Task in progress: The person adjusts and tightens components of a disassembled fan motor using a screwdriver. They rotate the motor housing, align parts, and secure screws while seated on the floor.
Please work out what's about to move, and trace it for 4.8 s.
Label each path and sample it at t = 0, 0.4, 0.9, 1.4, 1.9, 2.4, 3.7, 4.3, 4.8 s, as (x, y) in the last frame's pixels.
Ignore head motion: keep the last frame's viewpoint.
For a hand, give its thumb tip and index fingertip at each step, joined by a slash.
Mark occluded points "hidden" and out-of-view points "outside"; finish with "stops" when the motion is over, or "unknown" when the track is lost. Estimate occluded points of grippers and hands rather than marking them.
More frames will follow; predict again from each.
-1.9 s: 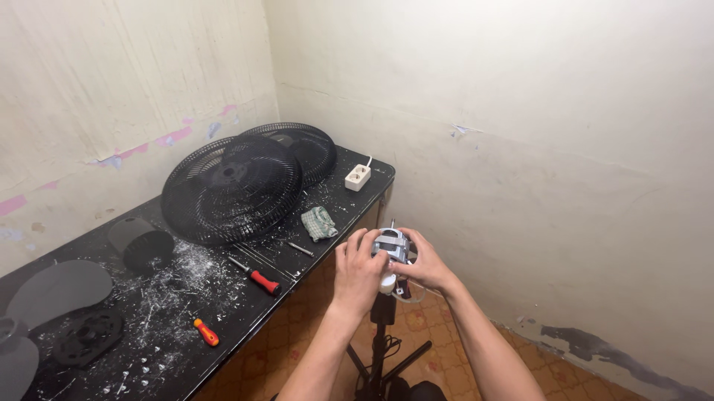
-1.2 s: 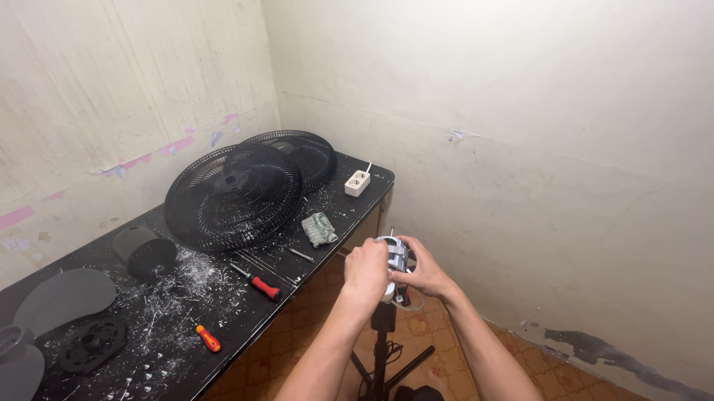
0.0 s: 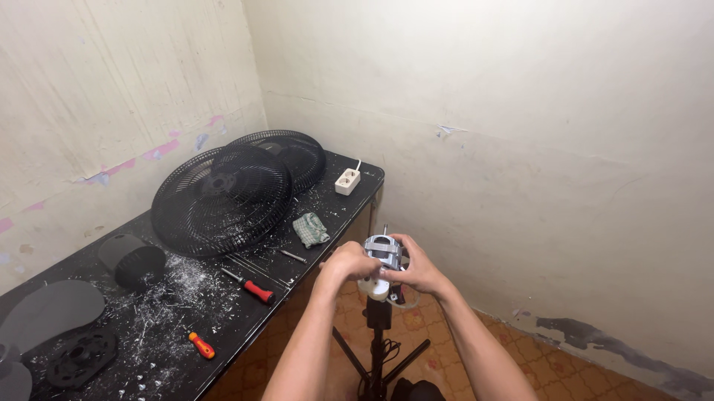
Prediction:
small orange-handled screwdriver: (200, 344) (200, 344) (200, 344) (200, 344) (200, 344) (200, 344) (200, 344) (193, 341) (263, 300)
left hand: (378, 269)/(370, 269) (379, 274)/(367, 267) (387, 261)/(366, 261) (376, 239)/(364, 260) (330, 279)/(315, 265) (387, 289)/(365, 233) (335, 276)/(328, 257) (210, 338)/(190, 352) (273, 306)/(266, 305)
right hand: (382, 275)/(388, 237) (383, 275)/(389, 235) (384, 273)/(390, 235) (382, 272)/(390, 234) (386, 262)/(392, 228) (391, 262)/(396, 227) stops

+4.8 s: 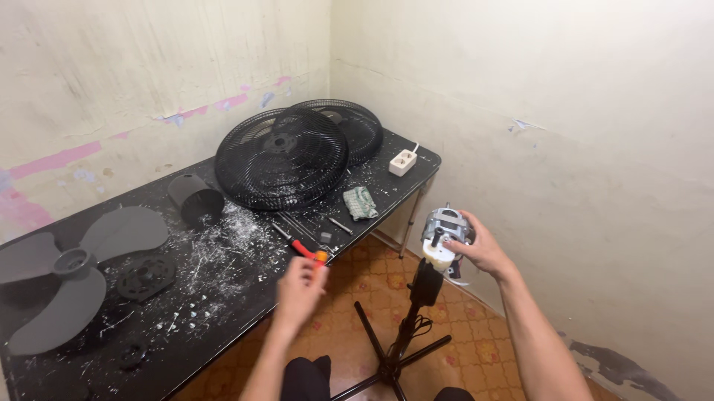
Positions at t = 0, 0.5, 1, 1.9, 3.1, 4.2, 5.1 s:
silver fan motor on black stand: (445, 233) (440, 234) (431, 229) stops
small orange-handled screwdriver: (319, 258) (417, 273) (406, 268) (415, 258) (415, 255) (414, 252) (414, 246)
left hand: (324, 267)/(316, 265) (420, 274)/(417, 257) (408, 270)/(407, 245) (411, 263)/(419, 235) (411, 262)/(417, 235) (413, 259)/(420, 233) (415, 249)/(404, 244)
right hand: (445, 245)/(454, 213) (440, 245)/(451, 213) (427, 240)/(443, 211) (427, 238)/(444, 209) (425, 238)/(444, 210) stops

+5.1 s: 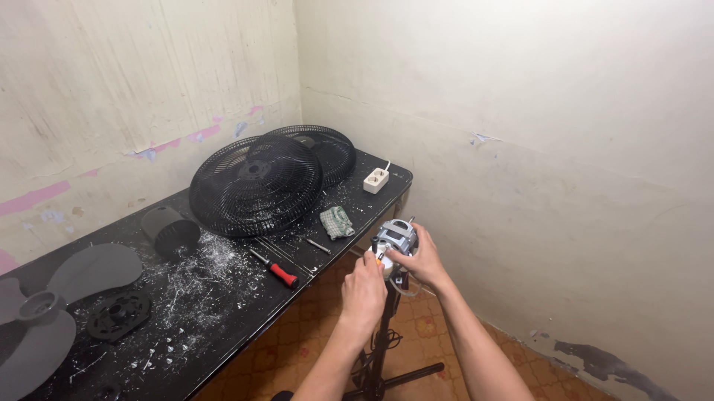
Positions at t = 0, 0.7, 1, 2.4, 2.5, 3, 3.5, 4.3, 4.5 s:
left hand: (381, 265)/(372, 261) (381, 258)/(371, 271) (384, 262)/(373, 258) (390, 262)/(374, 267) (385, 262)/(370, 274) (382, 259)/(377, 265) (373, 263)/(368, 278) (376, 271)/(369, 267) (377, 264)/(366, 277)

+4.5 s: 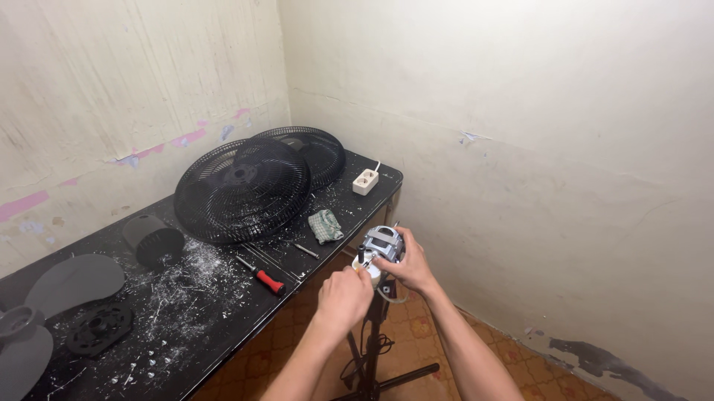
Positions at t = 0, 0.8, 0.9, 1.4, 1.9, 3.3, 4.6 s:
left hand: (363, 267)/(353, 281) (374, 268)/(370, 280) (370, 275)/(361, 275) (371, 273)/(374, 286) (369, 283)/(363, 277) (384, 293)/(369, 262) (360, 277)/(365, 282)

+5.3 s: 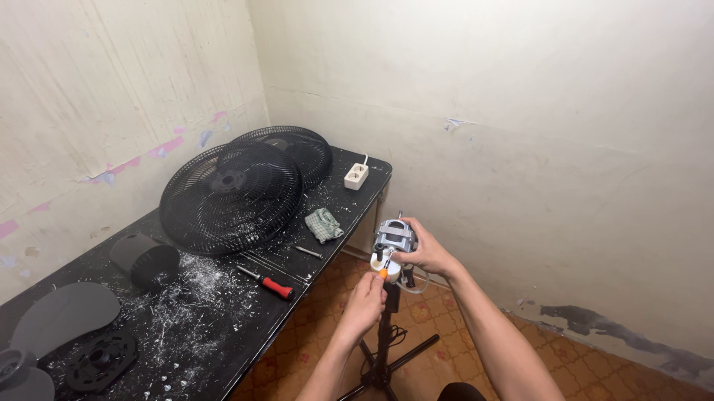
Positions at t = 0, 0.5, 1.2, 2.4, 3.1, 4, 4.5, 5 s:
small orange-handled screwdriver: (383, 274) (383, 277) (381, 269) (378, 261) (383, 262) (384, 262) (389, 262) (369, 281)
left hand: (380, 277)/(388, 284) (381, 279)/(390, 283) (381, 267)/(385, 282) (377, 279)/(369, 268) (384, 264)/(377, 274) (385, 258)/(383, 274) (395, 263)/(385, 270) (376, 280)/(366, 290)

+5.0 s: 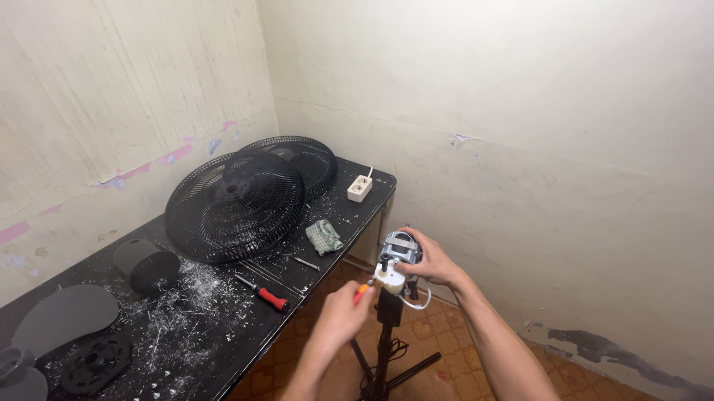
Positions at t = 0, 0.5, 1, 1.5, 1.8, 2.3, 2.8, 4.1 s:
silver fan motor on black stand: (399, 254) (399, 256) (400, 258) (394, 259) (395, 254) (399, 249) (393, 246) (376, 248)
small orange-handled screwdriver: (361, 292) (219, 328) (215, 339) stops
left hand: (368, 291)/(359, 301) (225, 330)/(213, 320) (295, 309)/(282, 291) (398, 303)/(379, 234) (400, 295)/(380, 231) (406, 288)/(381, 227) (405, 284)/(373, 226) (395, 282)/(347, 231)
right hand: (398, 268)/(400, 230) (401, 272)/(400, 232) (402, 274)/(403, 235) (395, 275)/(401, 234) (445, 272)/(447, 265) (404, 292)/(408, 280) (392, 308)/(412, 293) (407, 316)/(411, 313)

